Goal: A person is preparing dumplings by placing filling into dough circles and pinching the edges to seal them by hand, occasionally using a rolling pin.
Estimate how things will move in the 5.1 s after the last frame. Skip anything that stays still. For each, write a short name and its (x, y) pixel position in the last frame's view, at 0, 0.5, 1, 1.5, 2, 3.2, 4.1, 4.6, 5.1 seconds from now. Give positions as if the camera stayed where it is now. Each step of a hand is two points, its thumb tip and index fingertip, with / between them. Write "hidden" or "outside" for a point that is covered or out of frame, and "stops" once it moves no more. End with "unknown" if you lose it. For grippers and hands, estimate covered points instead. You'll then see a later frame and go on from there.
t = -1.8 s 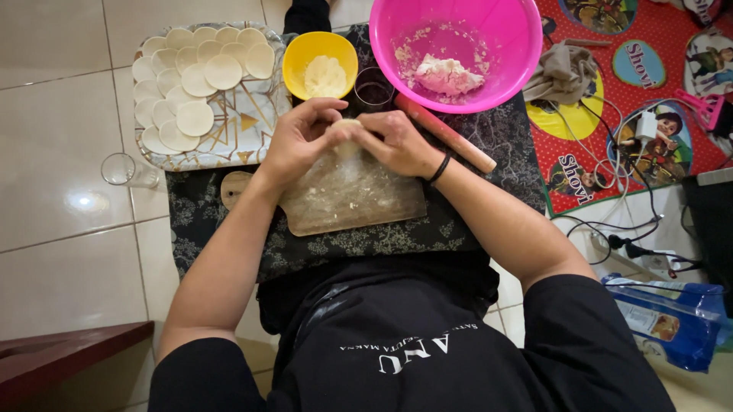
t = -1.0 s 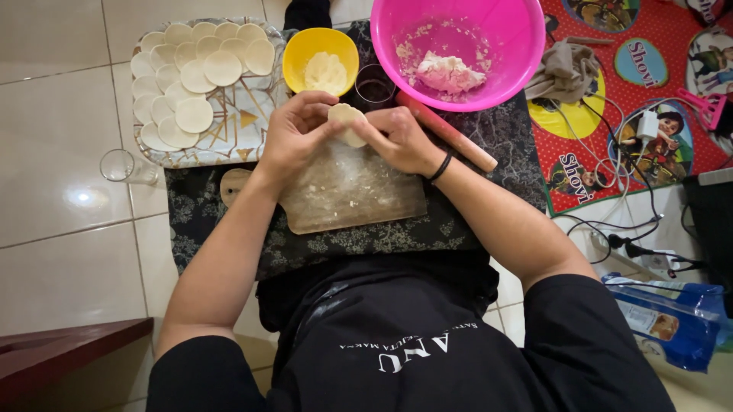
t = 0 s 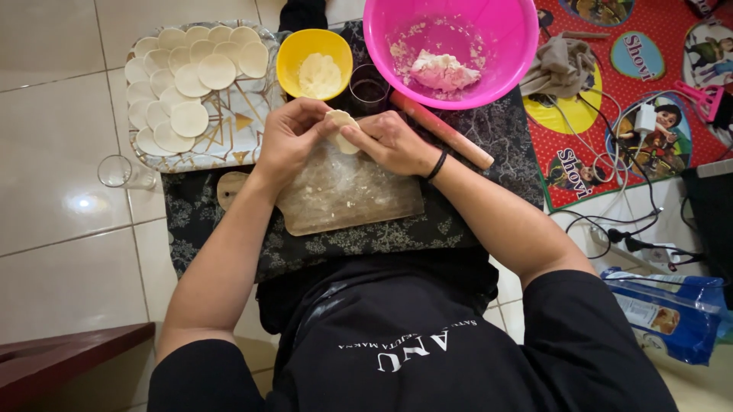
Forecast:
left hand: (345, 122)/(336, 109) (348, 119)/(345, 106) (346, 127)/(345, 106) (347, 128)/(342, 111) (347, 125)/(344, 115) (348, 125)/(345, 118) (346, 123)/(344, 105) (354, 138)/(342, 98) (357, 137)/(351, 109)
right hand: (346, 134)/(373, 158) (345, 128)/(367, 152) (349, 124)/(370, 147) (343, 133)/(363, 148) (346, 127)/(364, 153) (343, 123)/(368, 154) (347, 123)/(360, 146) (349, 128)/(367, 150) (347, 122)/(369, 149)

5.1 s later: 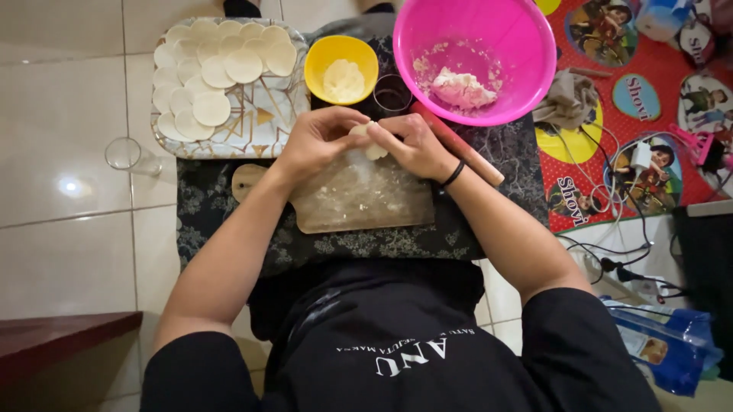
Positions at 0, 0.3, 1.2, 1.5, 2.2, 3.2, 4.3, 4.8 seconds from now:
left hand: (375, 144)/(372, 117) (372, 136)/(369, 115) (366, 135)/(365, 110) (360, 125)/(359, 113) (370, 133)/(359, 99) (369, 131)/(364, 111) (372, 148)/(367, 102) (370, 147)/(362, 99)

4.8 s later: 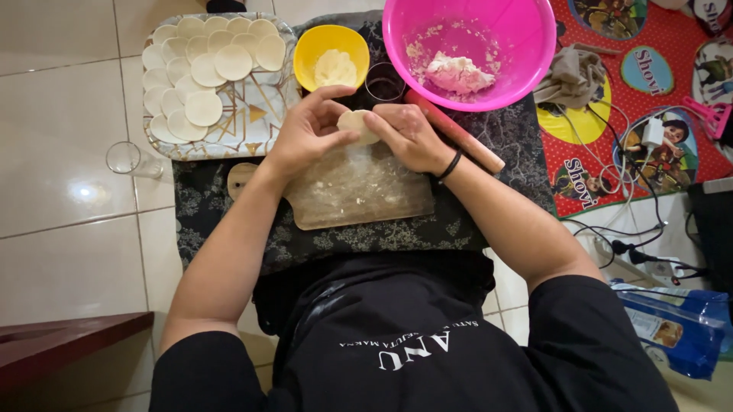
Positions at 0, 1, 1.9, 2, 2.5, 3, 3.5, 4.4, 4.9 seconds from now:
left hand: (364, 138)/(354, 88) (362, 128)/(353, 88) (361, 124)/(358, 104) (363, 125)/(358, 111) (359, 125)/(354, 105) (362, 127)/(356, 103) (361, 128)/(356, 105) (363, 136)/(353, 132) (361, 135)/(352, 128)
right hand: (368, 117)/(389, 143) (364, 121)/(387, 147) (357, 130)/(376, 150) (355, 135)/(374, 152) (359, 134)/(377, 150) (353, 144)/(378, 153) (351, 142)/(377, 150) (353, 143)/(363, 148) (353, 142)/(367, 150)

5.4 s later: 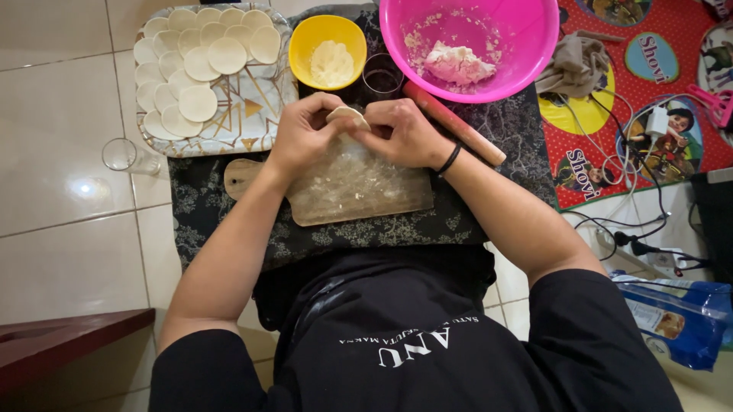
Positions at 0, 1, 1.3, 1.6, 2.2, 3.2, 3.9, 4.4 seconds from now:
right hand: (354, 134)/(374, 140) (355, 122)/(371, 131) (354, 125)/(372, 130) (354, 119)/(373, 124) (350, 127)/(370, 130) (353, 131)/(368, 141) stops

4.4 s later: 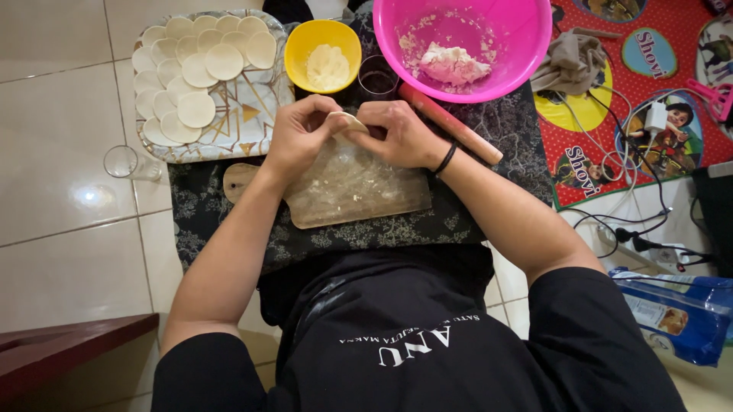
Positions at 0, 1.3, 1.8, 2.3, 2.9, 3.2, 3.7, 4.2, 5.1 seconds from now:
right hand: (346, 133)/(363, 140) (355, 117)/(362, 118) (345, 129)/(362, 128) (344, 134)/(359, 135) (341, 138)/(361, 140) (341, 134)/(362, 137) (344, 130)/(357, 136) (343, 136)/(360, 141) (347, 129)/(357, 130)

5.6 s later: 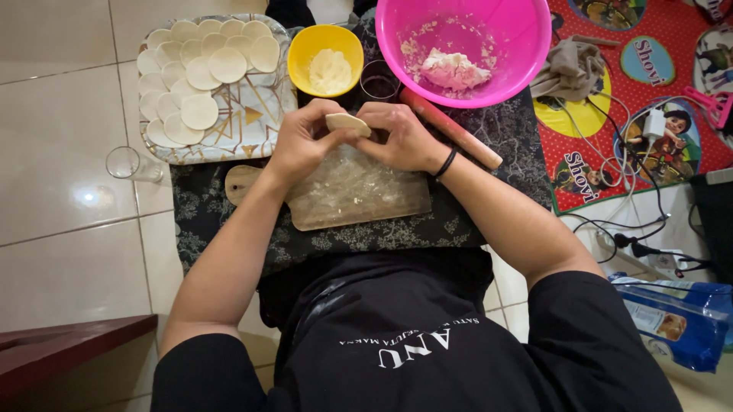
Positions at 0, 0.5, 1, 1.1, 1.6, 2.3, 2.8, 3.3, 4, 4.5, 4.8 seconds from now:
round pale dough wrapper: (348, 124) (345, 122) (339, 122) (336, 122) (335, 124) (336, 126) (334, 115) (340, 116) (346, 119) (356, 124) (357, 120)
left hand: (361, 133)/(352, 118) (364, 138)/(351, 119) (360, 133)/(343, 120) (363, 136)/(348, 119) (365, 133)/(352, 118) (363, 132)/(352, 118) (355, 125)/(342, 113) (352, 120)/(345, 112) (363, 124)/(350, 119) (362, 132)/(351, 136) (354, 113)/(351, 121)
right hand: (347, 141)/(359, 141) (350, 142)/(365, 141) (349, 136)/(355, 130) (349, 134)/(358, 134) (354, 135)/(359, 129) (356, 135)/(355, 131) (356, 132)/(354, 131) (358, 134)/(361, 131) (354, 136)/(364, 137) (364, 122)/(379, 136) (358, 133)/(380, 139)

